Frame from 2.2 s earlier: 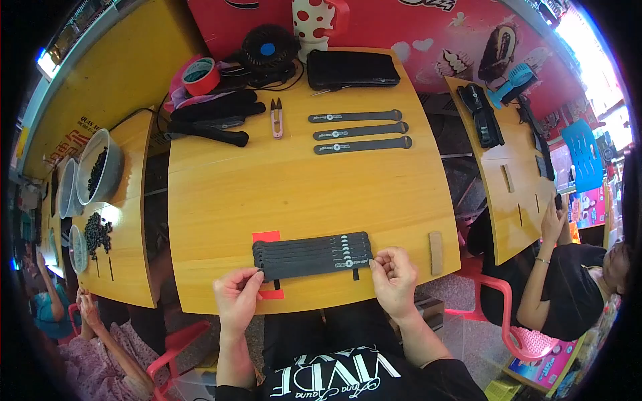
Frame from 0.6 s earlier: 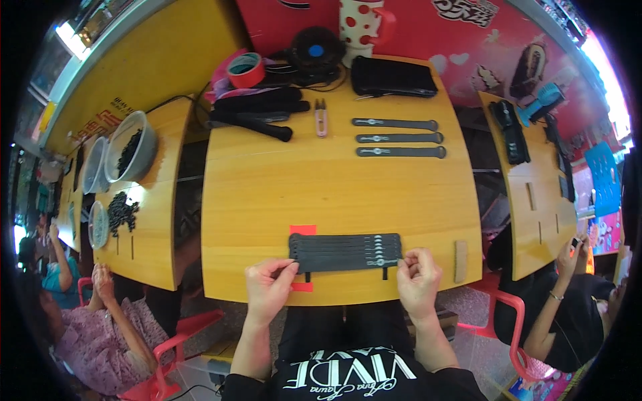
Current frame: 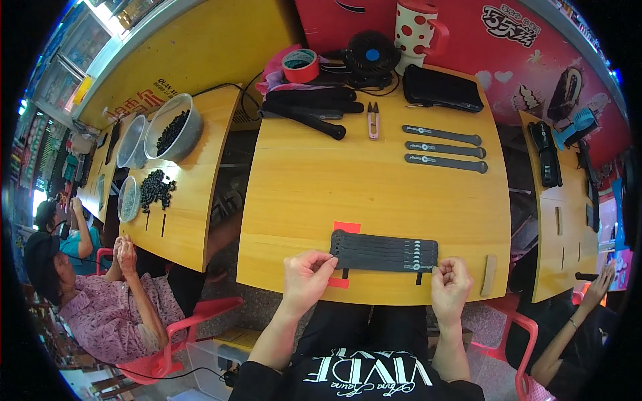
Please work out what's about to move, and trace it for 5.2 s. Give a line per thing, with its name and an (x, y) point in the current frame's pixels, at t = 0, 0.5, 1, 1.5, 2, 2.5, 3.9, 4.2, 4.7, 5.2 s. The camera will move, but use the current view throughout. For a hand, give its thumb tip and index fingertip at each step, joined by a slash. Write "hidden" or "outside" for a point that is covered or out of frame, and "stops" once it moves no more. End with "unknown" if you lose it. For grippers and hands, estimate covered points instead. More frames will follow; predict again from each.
dark grey strap with white logo: (384, 266) (385, 266) (385, 265) (385, 266) (384, 266) (382, 265) (412, 281) (406, 279) (364, 303) (333, 309)
left hand: (334, 260)/(334, 261) (334, 258)/(332, 260) (335, 258)/(331, 260) (336, 256)/(331, 260) (370, 287)/(374, 269) (411, 300)/(424, 275) (387, 297)/(419, 255) (385, 289)/(415, 243) (376, 290)/(411, 241) (338, 272)/(374, 250)
right hand: (438, 270)/(442, 264) (437, 270)/(442, 265) (436, 270)/(442, 266) (439, 270)/(444, 265) (434, 269)/(439, 266) (434, 271)/(438, 271) (414, 294)/(419, 296) (407, 296)/(410, 298) (361, 333)/(366, 340) (333, 361)/(334, 363)

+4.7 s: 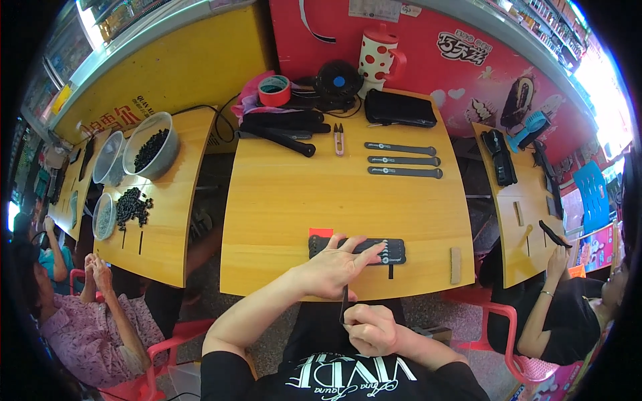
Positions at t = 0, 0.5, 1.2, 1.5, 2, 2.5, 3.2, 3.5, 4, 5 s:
dark grey strap with white logo: (345, 298) (318, 304) (347, 303) (361, 276) (356, 271) stops
left hand: (353, 290)/(380, 241) (316, 277)/(347, 253) (300, 280)/(302, 278) (312, 270)/(313, 271) (310, 268)/(310, 269) (308, 269)/(308, 270) (308, 269)/(309, 270) (308, 268)/(308, 270) (314, 268)/(311, 269) (313, 265)/(305, 271)
right hand: (347, 327)/(353, 331) (325, 358)/(327, 357) (398, 325)/(404, 328) (413, 279)/(419, 280) (406, 269)/(411, 271) stops

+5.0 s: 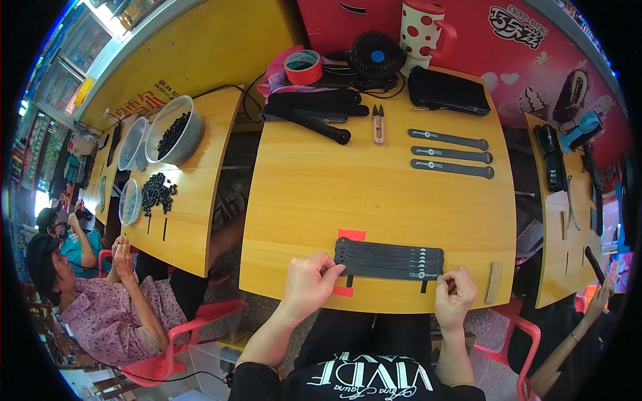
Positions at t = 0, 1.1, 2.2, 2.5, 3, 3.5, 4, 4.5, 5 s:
dark grey strap with white logo: (453, 167) (453, 167) (453, 167) (453, 167) (449, 166) (412, 283) (384, 292) (392, 282) (390, 278)
left hand: (341, 266)/(332, 271) (341, 272)/(323, 254) (414, 322)/(418, 261) (413, 310)/(416, 252) (399, 316)/(412, 284) (398, 275)/(416, 252) (337, 282)/(337, 278) (341, 278)/(341, 274) (335, 275)/(336, 270)
right hand: (444, 280)/(445, 282) (445, 276)/(446, 273) (434, 271)/(454, 244) (437, 265)/(454, 241) (482, 174)/(492, 171) (419, 275)/(426, 275) (433, 302)/(429, 297) (439, 285)/(440, 281) (437, 281)/(444, 280)

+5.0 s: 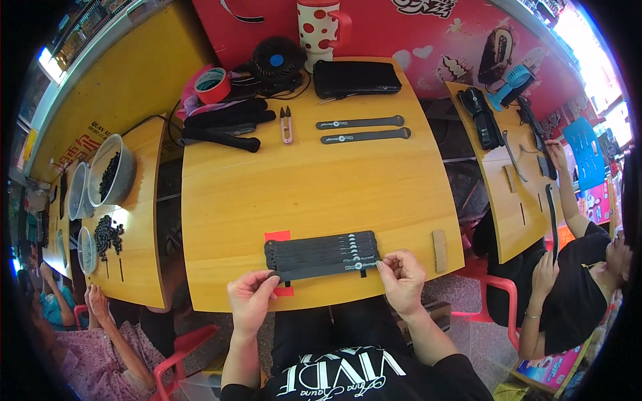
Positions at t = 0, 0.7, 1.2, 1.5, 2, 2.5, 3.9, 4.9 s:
left hand: (275, 279)/(275, 274) (273, 281)/(274, 273) (273, 280)/(274, 273) (274, 280)/(274, 273) (271, 279)/(271, 274) (279, 278)/(274, 275) (276, 276)/(270, 276) (261, 275)/(259, 269)
right hand: (379, 263)/(386, 260) (381, 261)/(385, 260) (381, 262)/(385, 260) (381, 262)/(385, 260) (379, 260)/(383, 260) (384, 262)/(387, 261) (384, 262)/(387, 262) (385, 251)/(387, 248)

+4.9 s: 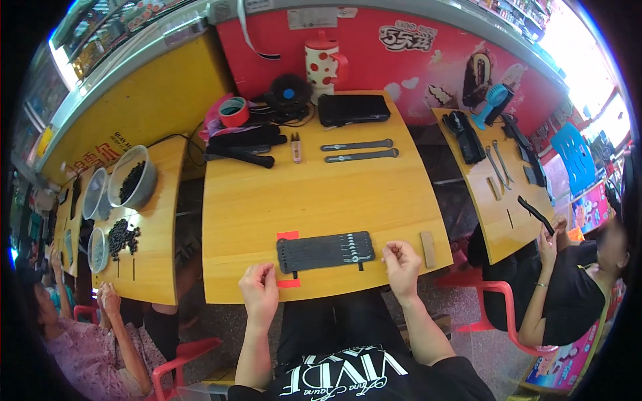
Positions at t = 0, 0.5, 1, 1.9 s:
dark grey strap with white logo: (361, 155) (361, 155) (367, 159) (303, 270)
left hand: (274, 272)/(273, 267) (300, 289)/(285, 252) (265, 281)/(258, 267) (275, 244)/(274, 236)
right hand: (384, 251)/(386, 249) (383, 272)/(391, 254) (400, 156)/(410, 156) (335, 310)/(320, 287)

